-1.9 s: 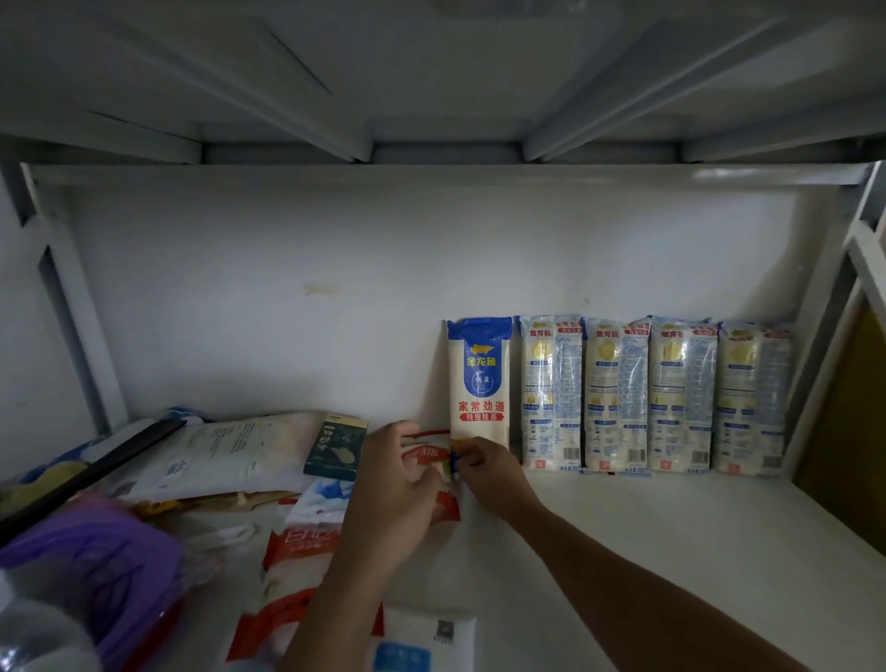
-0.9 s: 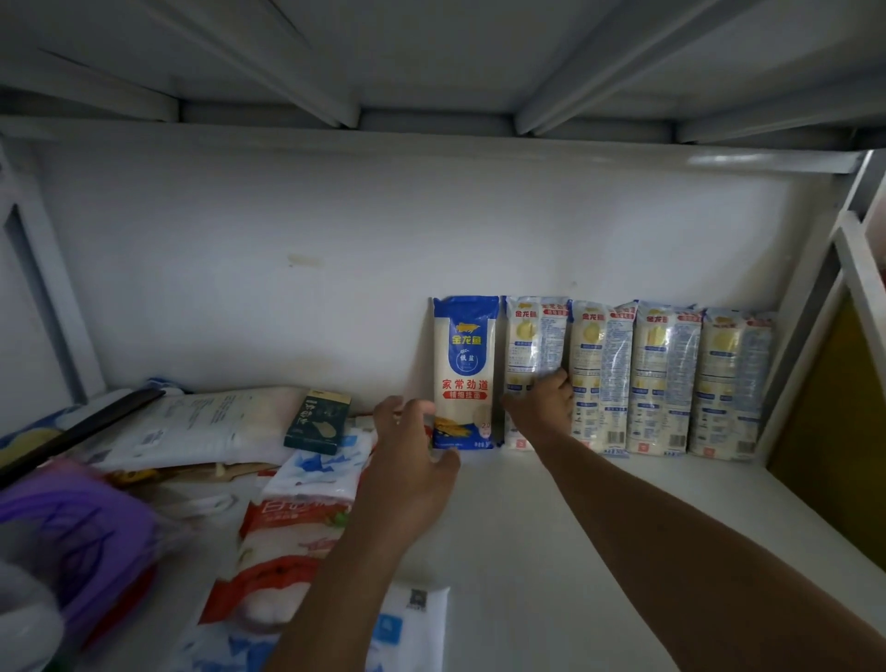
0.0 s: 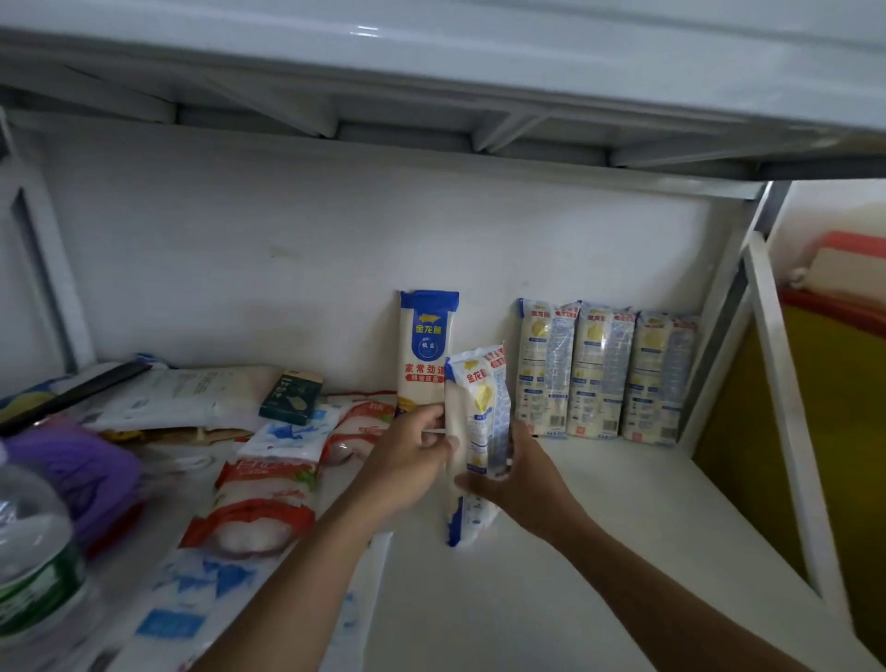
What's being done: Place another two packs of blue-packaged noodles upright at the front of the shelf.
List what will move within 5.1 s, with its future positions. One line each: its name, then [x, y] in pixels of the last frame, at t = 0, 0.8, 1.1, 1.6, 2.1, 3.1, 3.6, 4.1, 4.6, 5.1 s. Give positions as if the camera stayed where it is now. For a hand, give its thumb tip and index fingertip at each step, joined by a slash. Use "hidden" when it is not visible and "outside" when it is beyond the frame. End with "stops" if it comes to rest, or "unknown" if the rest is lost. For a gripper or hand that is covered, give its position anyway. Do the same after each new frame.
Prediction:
blue and white noodle pack: [478, 443] [502, 441] [490, 454] [492, 459] [503, 461] [502, 463] [494, 456] [492, 395] [478, 360] [480, 358]
left hand: [453, 437]/[464, 417] [471, 410]/[455, 387] [471, 399]/[465, 387] [448, 368]/[447, 371] [453, 366]/[452, 375] [476, 369]/[461, 361] [477, 388]/[463, 373] [449, 405]/[420, 375] [432, 425]/[404, 383] [434, 432]/[407, 384]
right hand: [456, 481]/[486, 438] [487, 442]/[490, 424] [490, 422]/[483, 409] [518, 370]/[504, 375] [528, 362]/[523, 377] [509, 400]/[503, 401] [473, 491]/[481, 469] [488, 424]/[495, 416] [482, 383]/[489, 383] [485, 379]/[488, 382]

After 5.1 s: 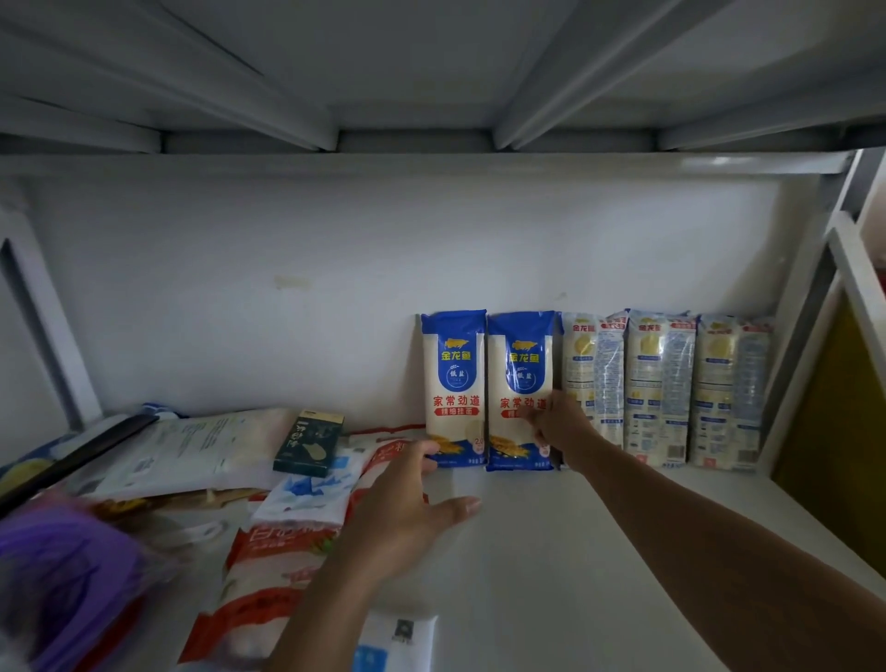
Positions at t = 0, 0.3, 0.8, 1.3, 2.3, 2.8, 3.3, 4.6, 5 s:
blue and white noodle pack: [522, 391] [520, 387] [522, 384] [527, 387] [540, 389] [538, 389] [554, 393] stops
blue and white noodle pack: [594, 384] [594, 384] [594, 384] [594, 384] [594, 384] [594, 384] [594, 391] [611, 535] [625, 544]
left hand: [479, 493]/[439, 429] [487, 495]/[443, 430] [492, 501]/[451, 437] [511, 504]/[466, 438] [522, 522]/[486, 460] [525, 523]/[487, 456] [535, 519]/[493, 454] [593, 500]/[591, 502] [587, 500]/[613, 492]
right hand: [525, 407]/[529, 411] [522, 404]/[530, 406] [520, 403]/[526, 397] [518, 405]/[527, 401] [545, 403]/[525, 389] [532, 419]/[527, 412] [591, 409]/[630, 384] [582, 519]/[618, 467] [583, 539]/[616, 455]

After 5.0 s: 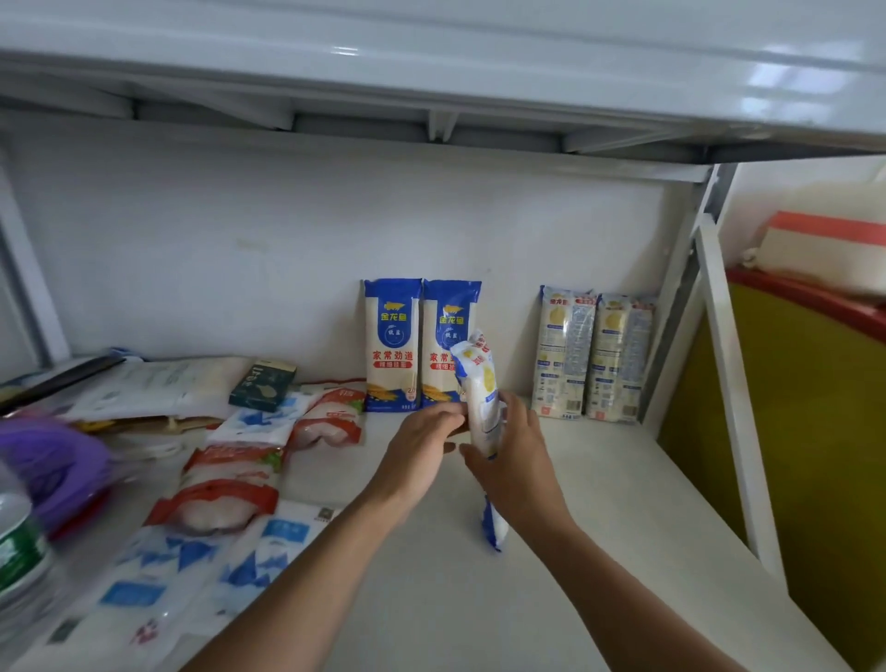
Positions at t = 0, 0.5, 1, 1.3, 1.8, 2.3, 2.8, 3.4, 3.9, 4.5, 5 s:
blue and white noodle pack: [485, 441] [486, 440] [472, 451] [472, 440] [469, 437] [469, 438] [467, 439] [467, 439] [509, 377] [501, 343] [502, 342]
left hand: [460, 410]/[484, 408] [445, 399]/[442, 377] [462, 401]/[449, 381] [453, 372]/[448, 364] [451, 348]/[444, 358] [447, 342]/[442, 348] [438, 337]/[433, 358] [468, 397]/[458, 378] [445, 399]/[427, 364] [440, 410]/[420, 372] [449, 413]/[430, 376]
right hand: [463, 445]/[496, 386] [487, 404]/[498, 386] [492, 384]/[488, 378] [502, 372]/[489, 369] [505, 360]/[490, 365] [502, 350]/[493, 363] [502, 347]/[492, 359] [461, 477]/[465, 465] [510, 409]/[513, 408] [506, 369]/[509, 372] [505, 366]/[508, 369]

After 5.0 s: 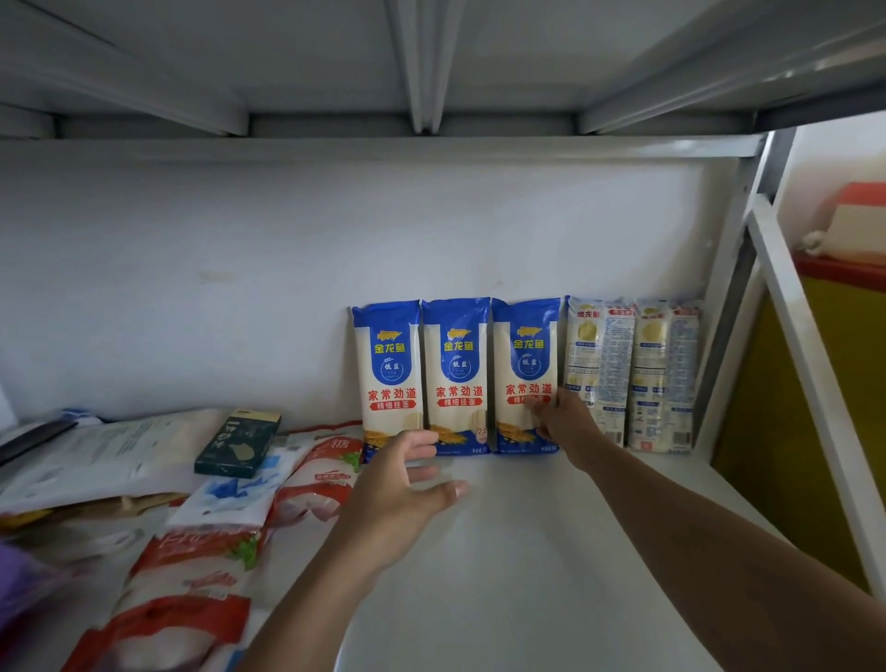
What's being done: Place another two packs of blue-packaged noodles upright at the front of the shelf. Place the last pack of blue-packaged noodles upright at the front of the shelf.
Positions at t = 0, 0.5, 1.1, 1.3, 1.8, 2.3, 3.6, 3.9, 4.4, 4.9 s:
blue and white noodle pack: [598, 371] [598, 371] [598, 371] [598, 371] [599, 374] [630, 409] [538, 521] [550, 552] [560, 576] [566, 585]
left hand: [467, 479]/[438, 427] [474, 484]/[444, 430] [473, 486]/[442, 432] [477, 484]/[447, 431] [477, 476]/[446, 428] [519, 525]/[484, 460] [518, 460]/[511, 455] [499, 446]/[515, 441] [506, 410]/[501, 430] [488, 413]/[493, 410]
right hand: [527, 395]/[531, 398] [512, 425]/[535, 411] [545, 418]/[545, 426] [588, 403]/[596, 384] [582, 394]/[604, 377] [615, 433]/[634, 411] [556, 504]/[547, 461] [556, 494]/[562, 461] [584, 431]/[573, 431] [599, 422]/[574, 435]

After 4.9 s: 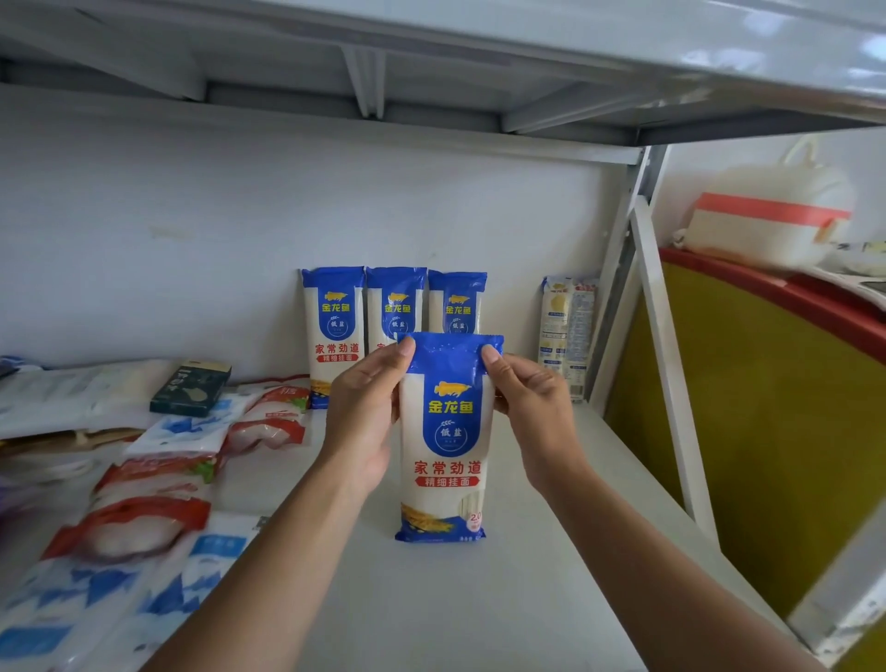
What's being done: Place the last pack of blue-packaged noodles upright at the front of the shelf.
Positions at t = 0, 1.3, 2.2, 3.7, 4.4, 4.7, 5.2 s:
blue and white noodle pack: [446, 438] [520, 349] [513, 330] stops
blue and white noodle pack: [566, 338] [566, 338] [566, 338] [499, 421] [441, 425] [478, 431] [460, 456]
left hand: [409, 344]/[413, 343] [436, 414]/[433, 371] [430, 410]/[433, 378] [464, 449]/[457, 414] [428, 421]/[437, 408] [438, 429]/[464, 395] [436, 367]/[429, 357]
right hand: [489, 352]/[473, 364] [526, 367]/[532, 363] [536, 344]/[535, 354] [480, 441]/[508, 416] [435, 439]/[461, 401] [458, 425]/[479, 398] [474, 387]/[464, 375]

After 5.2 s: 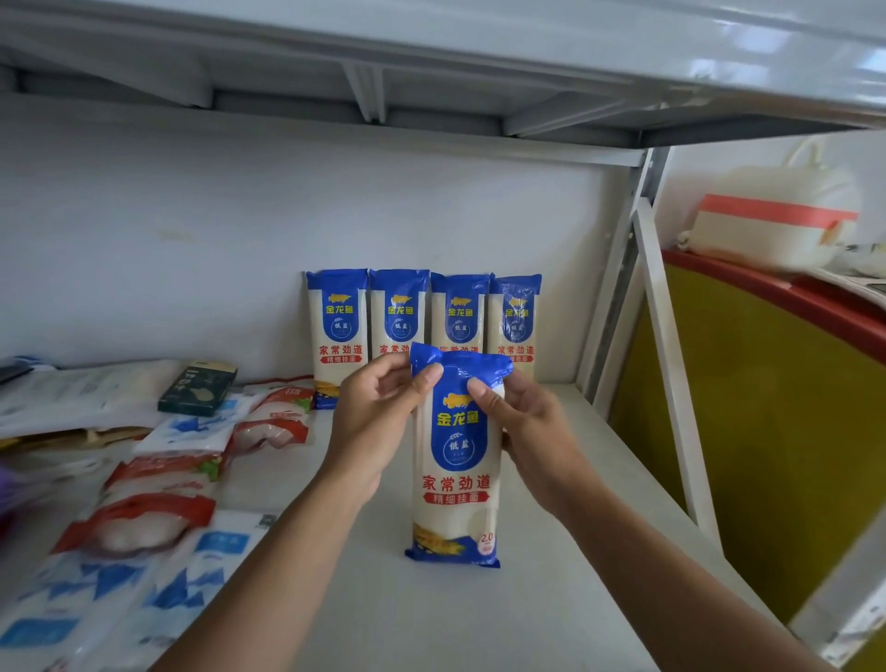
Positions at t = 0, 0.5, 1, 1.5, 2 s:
blue and white noodle pack: [458, 456] [460, 457] [461, 452] [536, 390] [577, 351]
left hand: [435, 368]/[429, 359] [427, 362]/[424, 375] [462, 404]/[453, 384] [458, 395]/[444, 359] [437, 399]/[431, 373]
right hand: [473, 388]/[464, 376] [509, 352]/[491, 354] [454, 475]/[463, 451] [534, 403]/[541, 396] [571, 333]/[580, 352]

